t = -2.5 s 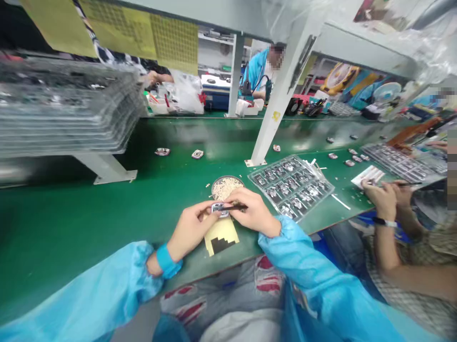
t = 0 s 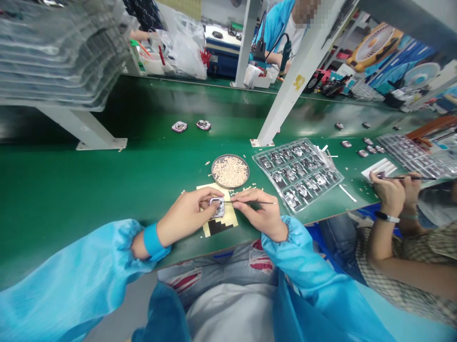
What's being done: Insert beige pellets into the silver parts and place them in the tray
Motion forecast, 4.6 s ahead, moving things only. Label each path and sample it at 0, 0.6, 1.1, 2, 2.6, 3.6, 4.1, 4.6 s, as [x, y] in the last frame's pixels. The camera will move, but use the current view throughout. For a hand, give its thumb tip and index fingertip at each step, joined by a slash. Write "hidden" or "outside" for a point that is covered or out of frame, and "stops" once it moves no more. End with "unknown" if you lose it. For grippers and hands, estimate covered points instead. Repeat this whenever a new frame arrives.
black tweezers: [248, 201] [251, 203] [259, 203] [287, 175] [240, 195] [238, 189] [232, 180] [216, 156]
small silver and purple housing: [217, 207] [217, 206] [222, 210] [213, 208] [216, 199] [222, 196] [220, 191] [186, 156]
small circuit board: hidden hidden hidden [281, 179] [219, 196] [222, 196] [216, 191] [192, 164]
left hand: [220, 205]/[223, 197] [215, 208]/[222, 197] [224, 208]/[223, 198] [222, 197]/[223, 196] [215, 203]/[222, 186] [221, 204]/[223, 185] [221, 198]/[222, 181] [198, 170]/[196, 156]
right hand: [235, 206]/[238, 203] [236, 211]/[239, 204] [246, 209]/[254, 205] [279, 180]/[282, 179] [221, 206]/[224, 205] [225, 198]/[231, 207] [217, 194]/[219, 184] [198, 168]/[201, 157]

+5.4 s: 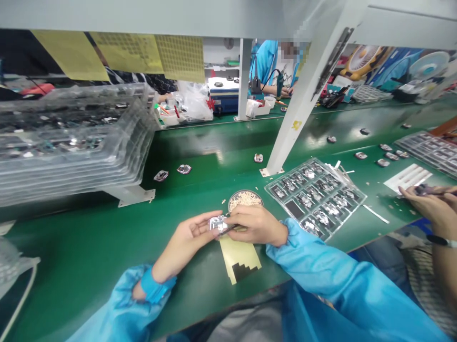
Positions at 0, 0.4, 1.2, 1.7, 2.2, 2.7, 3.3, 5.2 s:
black tweezers: [234, 226] [233, 230] [234, 210] [241, 202] [239, 201] [241, 209] [235, 217] [254, 213]
small silver and purple housing: [218, 224] [220, 227] [222, 219] [227, 218] [225, 222] [223, 219] [218, 222] [191, 195]
small circuit board: [219, 223] [220, 225] [223, 220] [225, 216] [225, 221] [222, 217] hidden hidden
left hand: [221, 229]/[222, 211] [220, 231]/[221, 212] [223, 225]/[222, 210] [230, 218]/[229, 210] [228, 222]/[228, 213] [224, 223]/[223, 216] [219, 225]/[220, 219] [121, 194]/[110, 194]
right hand: [230, 231]/[223, 223] [231, 231]/[225, 224] [217, 226]/[225, 219] [227, 215]/[230, 203] [231, 211]/[234, 210] [226, 222]/[227, 211] [226, 223]/[224, 219] [246, 217]/[248, 219]

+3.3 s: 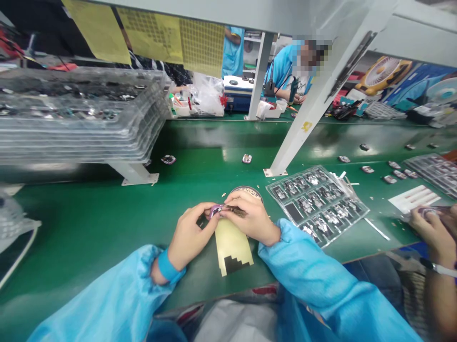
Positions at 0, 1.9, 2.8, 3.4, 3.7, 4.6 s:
black tweezers: [234, 209] [253, 207] [247, 237] [265, 228] [268, 230] [261, 234]
small silver and purple housing: [216, 210] [168, 174] stops
small silver and purple housing: hidden hidden [220, 240] [218, 231] [224, 238] [225, 237]
left hand: [217, 215]/[219, 209] [126, 173]/[116, 170] [231, 229]/[233, 221] [220, 229]/[232, 223] [233, 230]/[232, 225] [236, 230]/[231, 225]
right hand: [224, 213]/[223, 209] [245, 209]/[246, 212] [238, 249]/[240, 244] [255, 233]/[257, 232] [258, 233]/[259, 232] [246, 236]/[244, 234]

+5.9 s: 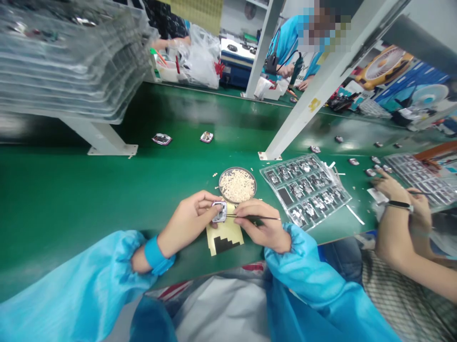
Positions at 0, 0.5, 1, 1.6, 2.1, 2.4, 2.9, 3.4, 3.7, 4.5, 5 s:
black tweezers: [253, 217] [249, 208] [255, 206] [254, 215] [253, 216] [245, 213] [293, 165] [297, 163] [244, 189] [233, 191] [230, 190]
small silver and purple housing: [218, 211] [217, 210] [213, 206] [224, 210] [224, 209] [225, 201] [214, 209] [217, 215] [211, 205] [214, 197] [215, 197]
left hand: [225, 207]/[221, 203] [224, 204]/[219, 200] [225, 208]/[221, 191] [224, 204]/[228, 200] [224, 206]/[228, 198] [221, 204]/[220, 194] [223, 207]/[220, 199] [226, 209]/[223, 206] [209, 191]/[217, 193] [217, 205]/[216, 186] [219, 203]/[222, 188]
right hand: [236, 222]/[237, 216] [241, 212]/[244, 210] [244, 212]/[248, 209] [236, 221]/[240, 215] [235, 222]/[237, 216] [231, 218]/[237, 218] [285, 169]/[293, 174] [289, 165]/[292, 165] [229, 197]/[228, 192] [217, 199]/[223, 206] [214, 204]/[218, 191]

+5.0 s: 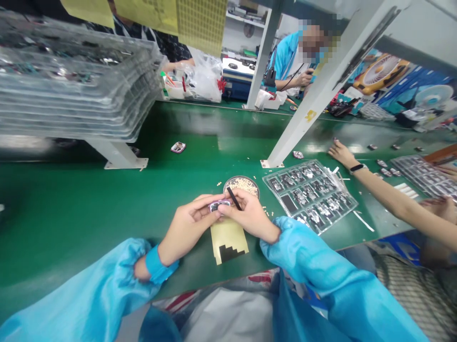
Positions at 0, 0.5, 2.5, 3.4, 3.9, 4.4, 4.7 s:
black tweezers: [234, 199] [233, 200] [264, 187] [240, 222] [255, 214] stops
small silver and purple housing: [220, 205] [224, 207] [187, 150] stops
small silver and purple housing: [178, 147] [178, 147] [165, 146] [219, 221] [221, 216] stops
left hand: [223, 211]/[227, 196] [225, 213]/[226, 203] [174, 146]/[170, 149] [228, 216]/[225, 211] [228, 212]/[224, 209] stops
right hand: [218, 213]/[222, 200] [217, 211]/[229, 210] [264, 175]/[256, 191] [231, 237]/[231, 233] [241, 219]/[241, 215] stops

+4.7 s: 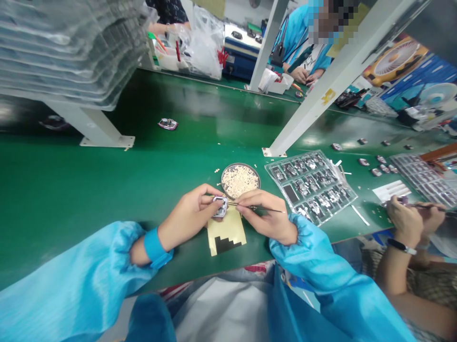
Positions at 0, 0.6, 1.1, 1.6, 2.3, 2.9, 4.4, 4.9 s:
black tweezers: [257, 207] [252, 200] [305, 165] [284, 167] [247, 187] [238, 185] [239, 183] [237, 176]
small silver and purple housing: [220, 206] [219, 204] [221, 209] [217, 202] [210, 197] [216, 191] [222, 196] [223, 188]
small circuit board: hidden hidden hidden [277, 169] [225, 195] [218, 189] hidden hidden
left hand: [227, 200]/[222, 198] [226, 196]/[221, 194] [230, 203]/[222, 199] [228, 206]/[221, 185] [219, 187]/[210, 188] [209, 183]/[215, 180] [223, 201]/[223, 189] unknown
right hand: [240, 211]/[239, 207] [240, 207]/[242, 203] [293, 164]/[290, 171] [280, 172]/[284, 171] [231, 199]/[232, 198] [222, 192]/[226, 199] [217, 195]/[232, 196] [218, 193]/[224, 174]

